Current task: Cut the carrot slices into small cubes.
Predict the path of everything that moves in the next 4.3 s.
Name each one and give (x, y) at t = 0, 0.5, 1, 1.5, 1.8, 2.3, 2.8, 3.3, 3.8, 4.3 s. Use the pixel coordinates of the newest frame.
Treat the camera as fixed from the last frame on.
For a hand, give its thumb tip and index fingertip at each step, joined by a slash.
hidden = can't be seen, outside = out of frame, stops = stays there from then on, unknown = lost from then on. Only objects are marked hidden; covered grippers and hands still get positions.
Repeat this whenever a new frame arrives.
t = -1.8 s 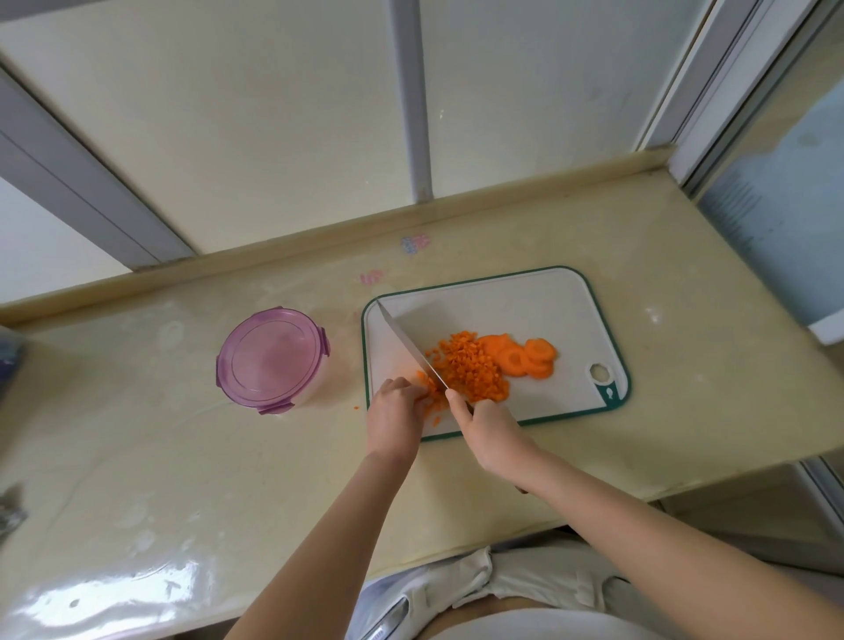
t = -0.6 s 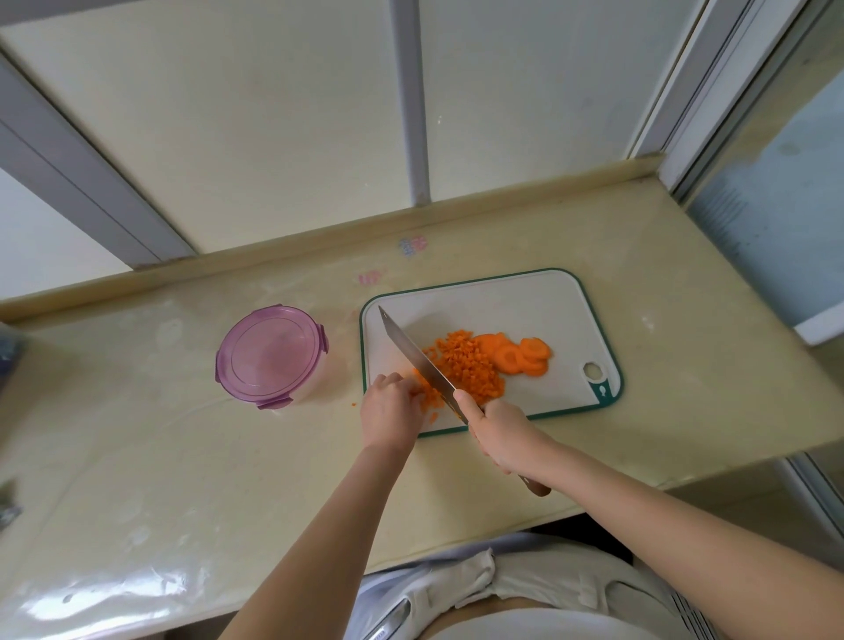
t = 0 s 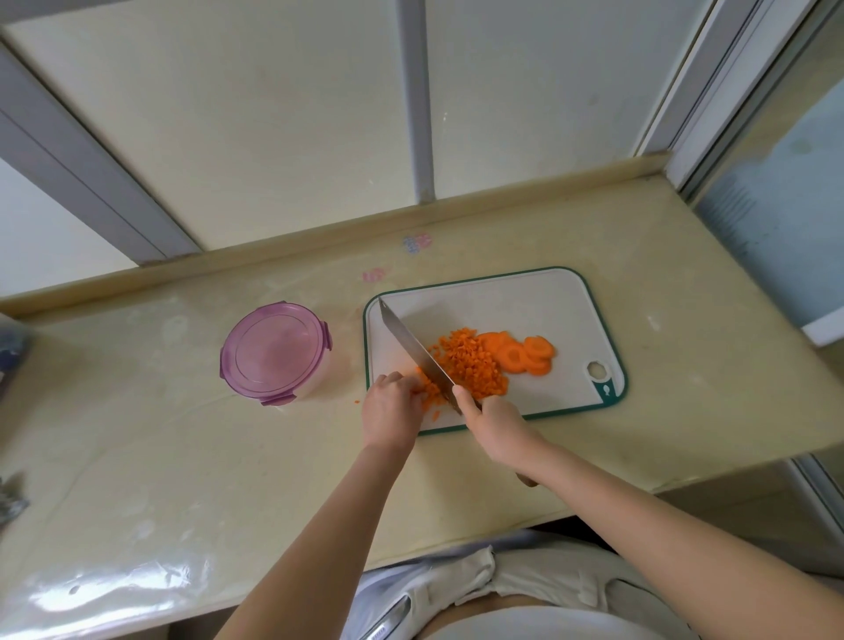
left hand: (420, 389)/(424, 384) (424, 398)/(423, 392) (417, 397)/(421, 391) (413, 401)/(421, 395) (412, 404)/(420, 399) (415, 398)/(426, 391) (412, 394)/(421, 387) (412, 402)/(420, 395) (405, 399)/(419, 386) (415, 389)/(418, 384)
right hand: (453, 382)/(479, 431) (462, 369)/(478, 419) (452, 385)/(474, 437) (444, 394)/(465, 434) (447, 379)/(471, 426) (454, 375)/(469, 423) (444, 385)/(468, 437) (439, 388)/(464, 433) (448, 367)/(465, 413) (454, 368)/(470, 414)

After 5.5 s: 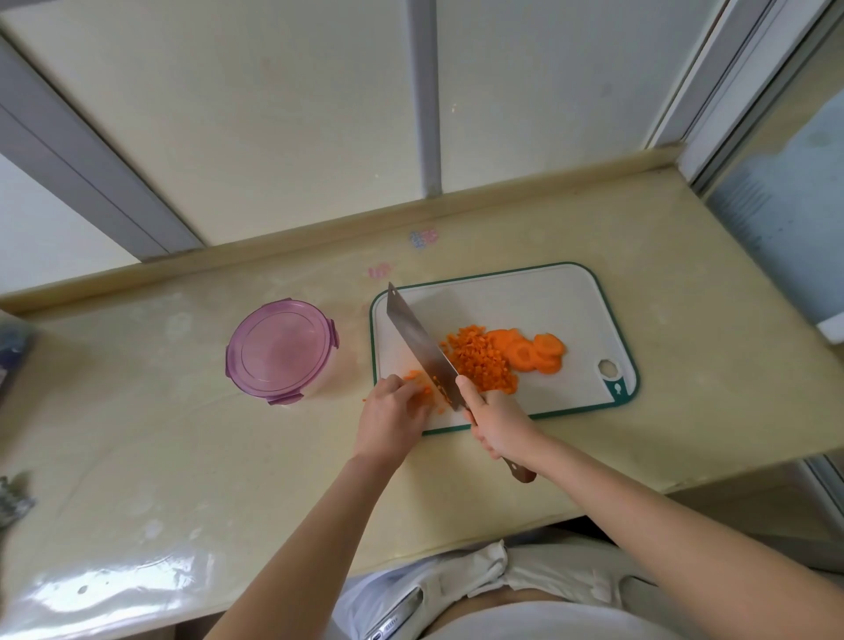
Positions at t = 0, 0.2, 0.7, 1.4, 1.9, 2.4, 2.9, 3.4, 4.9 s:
kitchen knife with brown handle: (442, 368) (457, 359) (465, 350) (445, 374) (439, 361) (449, 355) (428, 378) (438, 364) (436, 372)
left hand: (421, 403)/(425, 391) (421, 399)/(429, 392) (417, 380)/(432, 373) (420, 391)/(424, 381) (420, 392)/(424, 385) (423, 387)/(427, 381) (418, 396)/(423, 394) (419, 398)/(424, 392) (423, 407)/(426, 402)
right hand: (459, 373)/(474, 418) (473, 363)/(486, 410) (479, 355)/(490, 403) (457, 378)/(466, 431) (452, 369)/(469, 420) (463, 365)/(478, 413) (443, 392)/(456, 433) (456, 371)/(473, 420) (449, 382)/(475, 429)

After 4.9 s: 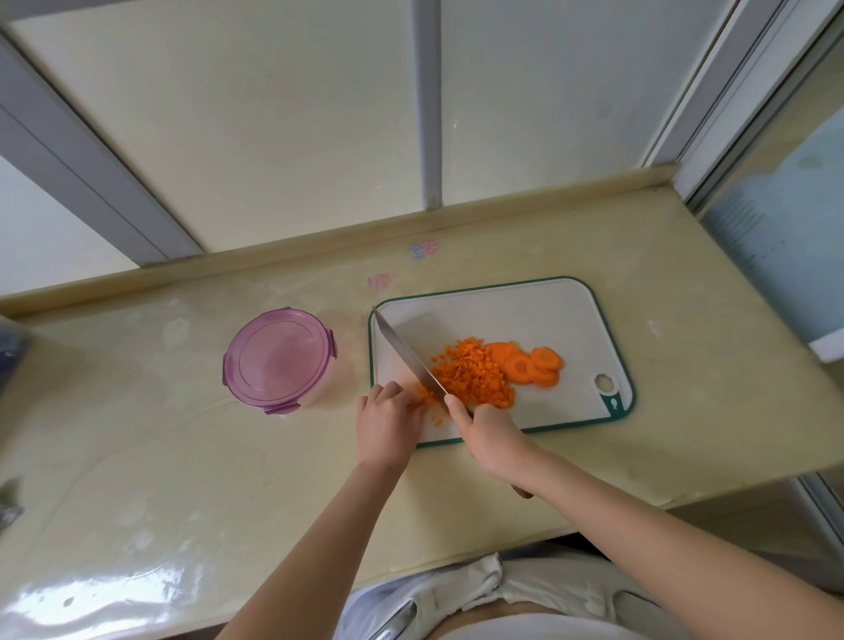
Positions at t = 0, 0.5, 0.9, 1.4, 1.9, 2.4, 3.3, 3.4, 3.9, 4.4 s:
kitchen knife with brown handle: (434, 384) (445, 367) (434, 383) (431, 377) (427, 390) (463, 341) (579, 314) (579, 313) (511, 332) (430, 392)
stack of round carrot slices: (546, 363) (546, 363) (546, 363) (546, 363) (546, 363) (546, 363) (553, 358) (551, 352) (433, 316) (382, 357)
left hand: (420, 418)/(423, 414) (427, 412)/(429, 408) (407, 401)/(407, 398) (425, 397)/(432, 393) (409, 422)/(405, 400) (408, 414)/(412, 392) (535, 362)/(550, 344) (535, 354)/(545, 340) (420, 318)/(422, 317) (374, 356)/(378, 356)
right hand: (447, 395)/(473, 442) (459, 373)/(469, 423) (449, 389)/(468, 438) (447, 383)/(464, 434) (441, 398)/(464, 449) (478, 354)/(483, 405) (588, 328)/(587, 377) (589, 327)/(588, 378) (518, 350)/(521, 401) (445, 395)/(455, 442)

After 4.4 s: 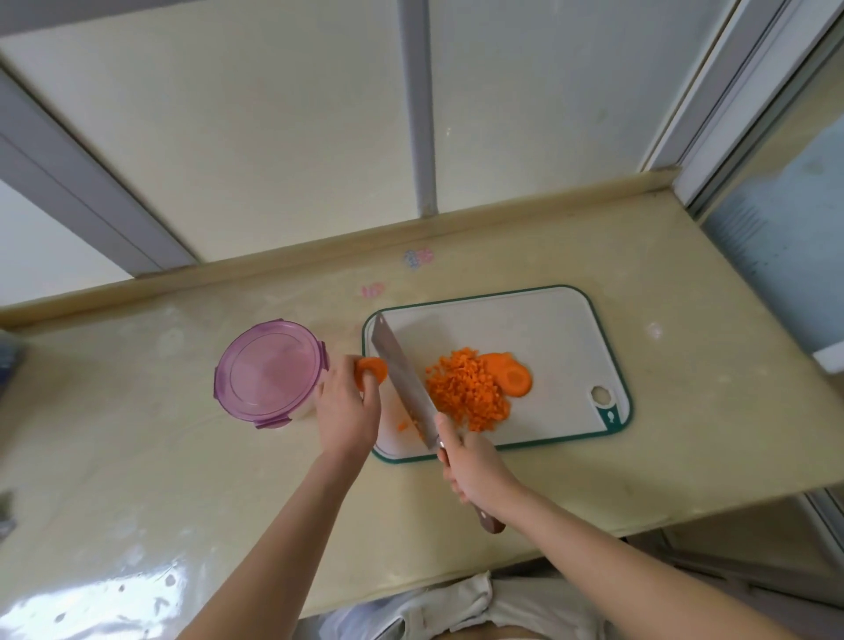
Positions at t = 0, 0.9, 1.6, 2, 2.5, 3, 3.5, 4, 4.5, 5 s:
kitchen knife with brown handle: (421, 406) (410, 426) (475, 387) (456, 388) (463, 394) (459, 397) (451, 380) (462, 400) (450, 392) (457, 376)
stack of round carrot slices: (371, 372) (359, 371) (427, 402) (433, 407) stops
pile of diced carrot: (466, 391) (489, 383) stops
left hand: (364, 370)/(369, 369) (352, 374)/(359, 368) (425, 399)/(416, 383) (432, 407)/(422, 389) (426, 400)/(420, 395) (427, 399)/(420, 395) (427, 399)/(419, 394) (427, 399)/(420, 395) stops
right hand: (436, 410)/(446, 458) (426, 419)/(439, 465) (489, 389)/(495, 439) (462, 401)/(475, 452) (477, 402)/(485, 453) (467, 406)/(474, 449) (461, 385)/(471, 437) (476, 404)/(487, 456) (458, 401)/(478, 453) (466, 378)/(475, 431)

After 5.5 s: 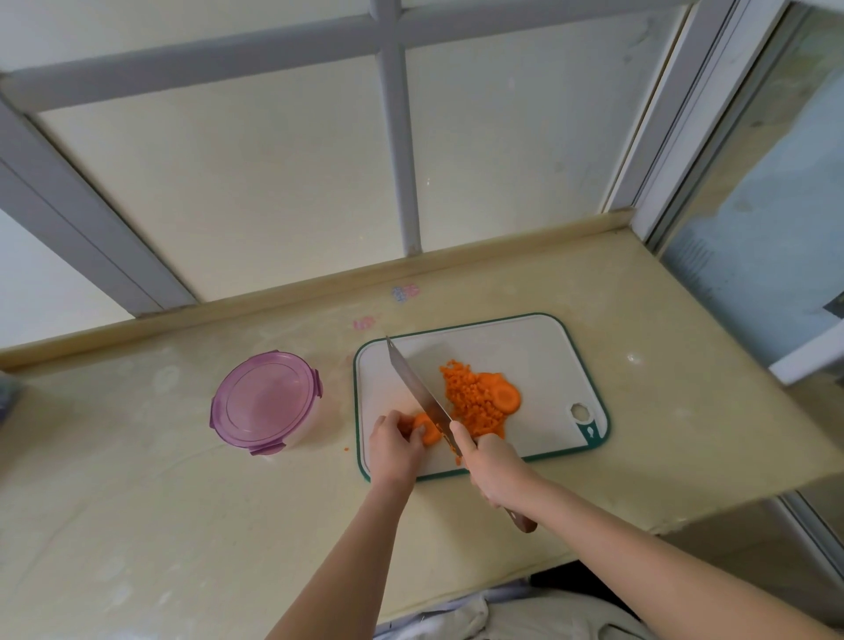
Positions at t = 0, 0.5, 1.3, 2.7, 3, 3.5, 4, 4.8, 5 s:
kitchen knife with brown handle: (442, 418) (428, 412) (441, 427) (439, 424) (426, 418) (437, 407) (441, 419) (425, 413) (429, 413)
right hand: (450, 418)/(467, 468) (439, 419)/(457, 467) (448, 433)/(467, 474) (451, 429)/(469, 479) (435, 430)/(454, 466) (451, 408)/(469, 453) (457, 421)/(474, 466) (439, 418)/(454, 468) (438, 416)/(460, 463)

